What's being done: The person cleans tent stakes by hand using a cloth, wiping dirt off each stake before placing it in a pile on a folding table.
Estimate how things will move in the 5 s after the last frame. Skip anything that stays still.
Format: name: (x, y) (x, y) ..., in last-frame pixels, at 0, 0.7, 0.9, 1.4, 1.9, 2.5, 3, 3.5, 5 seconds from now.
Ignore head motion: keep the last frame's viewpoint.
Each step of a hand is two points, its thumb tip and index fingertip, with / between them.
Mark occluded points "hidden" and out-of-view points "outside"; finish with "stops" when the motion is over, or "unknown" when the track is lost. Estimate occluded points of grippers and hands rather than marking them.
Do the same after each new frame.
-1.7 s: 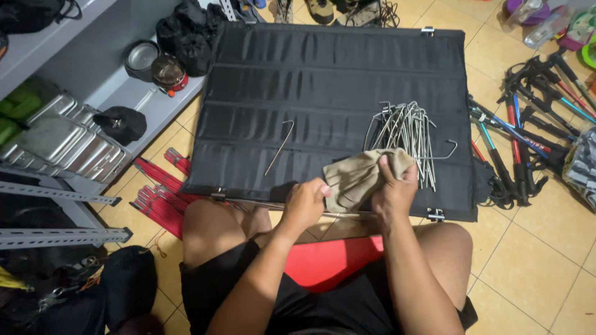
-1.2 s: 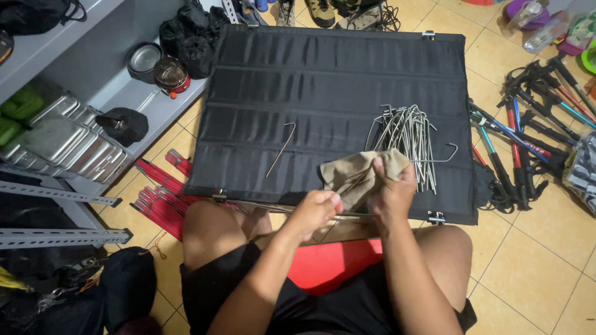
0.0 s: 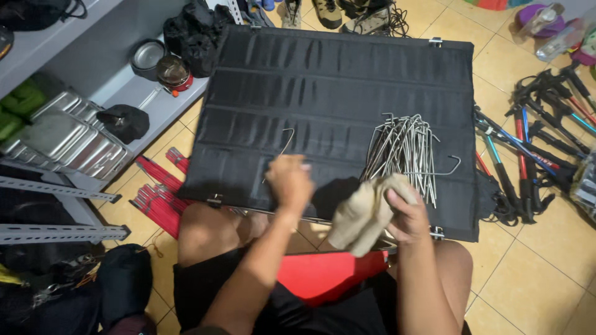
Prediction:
beige cloth: (365, 214) (332, 184) (353, 182) (353, 185) (357, 185) (363, 189) (349, 203) stops
hooked metal tent stake: (283, 151) (342, 167) hidden hidden hidden hidden hidden hidden hidden
left hand: (304, 167)/(302, 161) (322, 194)/(326, 198) (335, 206)/(338, 212) (340, 208)/(343, 213) (337, 211)/(341, 216) (332, 211)/(336, 218) (335, 202)/(339, 211) (327, 203)/(329, 210) (333, 209)/(324, 220)
right hand: (385, 190)/(389, 180) (328, 184)/(339, 179) (366, 168)/(377, 161) (359, 172)/(371, 166) (363, 173)/(375, 166) (365, 172)/(381, 172) (355, 187)/(355, 176) (344, 184)/(360, 187) (343, 185)/(348, 177)

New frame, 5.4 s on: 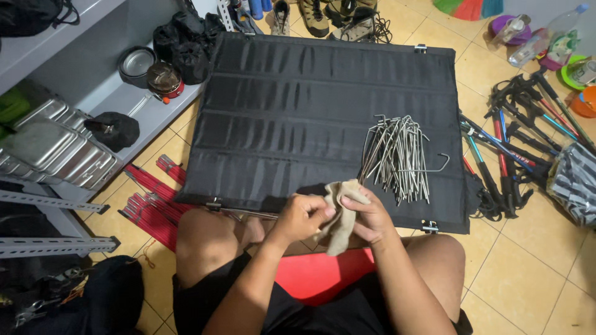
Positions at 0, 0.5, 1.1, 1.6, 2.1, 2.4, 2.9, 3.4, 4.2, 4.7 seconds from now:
beige cloth: (342, 212) (347, 212) (341, 213) (340, 210) (342, 201) (356, 192) (342, 200) (322, 211) (323, 216) (315, 188)
hooked metal tent stake: hidden hidden hidden hidden hidden hidden (348, 169) (300, 184) (295, 181) (261, 174)
left hand: (334, 209)/(326, 219) (328, 202)/(320, 211) (334, 212)/(327, 219) (343, 216)/(338, 225) (332, 200)/(333, 208) (324, 209)/(328, 215) (328, 196)/(329, 200) (301, 183)/(309, 186) (289, 174)/(297, 174) (258, 166)/(262, 164)
right hand: (336, 200)/(338, 186) (348, 192)/(348, 186) (338, 190)/(344, 185) (336, 190)/(340, 182) (334, 189)/(347, 182) (371, 172)/(384, 172) (339, 195)/(350, 191) (319, 216)/(324, 208) (318, 224)/(323, 212) (311, 168)/(327, 162)

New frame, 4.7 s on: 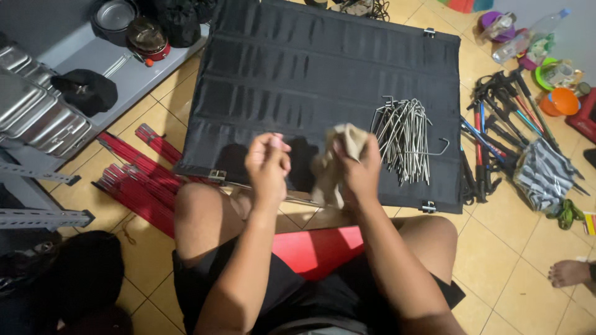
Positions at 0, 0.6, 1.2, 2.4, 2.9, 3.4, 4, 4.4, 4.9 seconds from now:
beige cloth: (337, 163) (269, 137) (270, 145) stops
hooked metal tent stake: (276, 147) (306, 129) (320, 70) (320, 65) stops
hooked metal tent stake: hidden hidden hidden (369, 58) (309, 54) (321, 56) stops
hooked metal tent stake: hidden hidden hidden hidden hidden hidden (403, 71) (393, 18) (326, 52)
left hand: (274, 138)/(278, 136) (323, 130)/(322, 129) (273, 149)/(267, 143) stops
right hand: (331, 143)/(347, 138) (315, 169)/(316, 163) (317, 106)/(320, 108) (369, 123)/(370, 125) (320, 98)/(322, 98) (382, 150)/(384, 151) (369, 160)/(382, 154) (348, 153)/(361, 148) (324, 119)/(325, 115)

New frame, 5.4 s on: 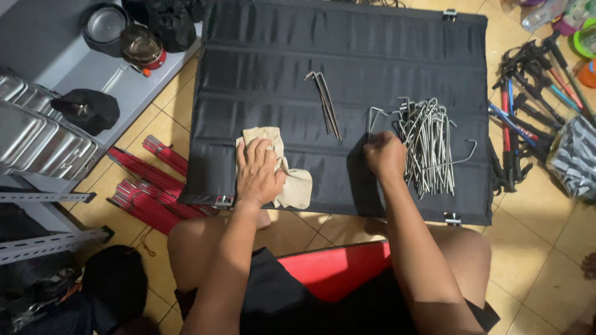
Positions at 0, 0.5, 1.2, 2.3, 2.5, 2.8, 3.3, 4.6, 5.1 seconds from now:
hooked metal tent stake: (372, 128) (375, 135) (379, 126) (296, 86) (299, 90) stops
hooked metal tent stake: hidden hidden hidden (387, 138) (386, 126) (377, 104) (321, 100) stops
hooked metal tent stake: hidden hidden hidden hidden hidden hidden hidden (329, 98) (320, 107)
right hand: (368, 147)/(374, 142) (389, 143)/(392, 138) (378, 145)/(378, 139) (307, 107)/(315, 103) (374, 136)/(381, 122) (377, 125)/(378, 120) (334, 112)/(335, 110) (330, 113)/(331, 107) (374, 140)/(375, 137)

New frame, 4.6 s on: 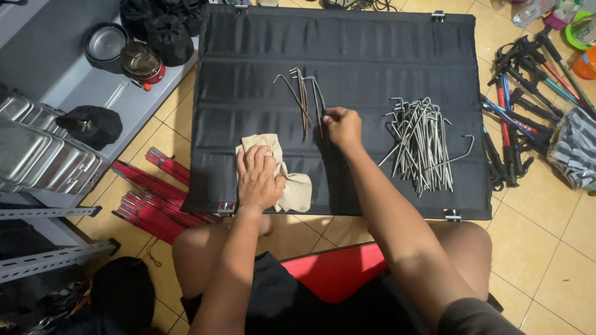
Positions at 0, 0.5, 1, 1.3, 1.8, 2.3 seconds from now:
hooked metal tent stake: (322, 102) (315, 112) stops
hooked metal tent stake: hidden hidden (413, 136) (384, 109) (355, 116) (355, 116)
hooked metal tent stake: hidden hidden hidden (386, 111) (366, 101) (361, 118)
right hand: (325, 118)/(325, 112) (369, 141)/(370, 138) (407, 143)/(414, 138) (381, 127)/(389, 120) (363, 117)/(368, 113) (378, 126)/(381, 121)

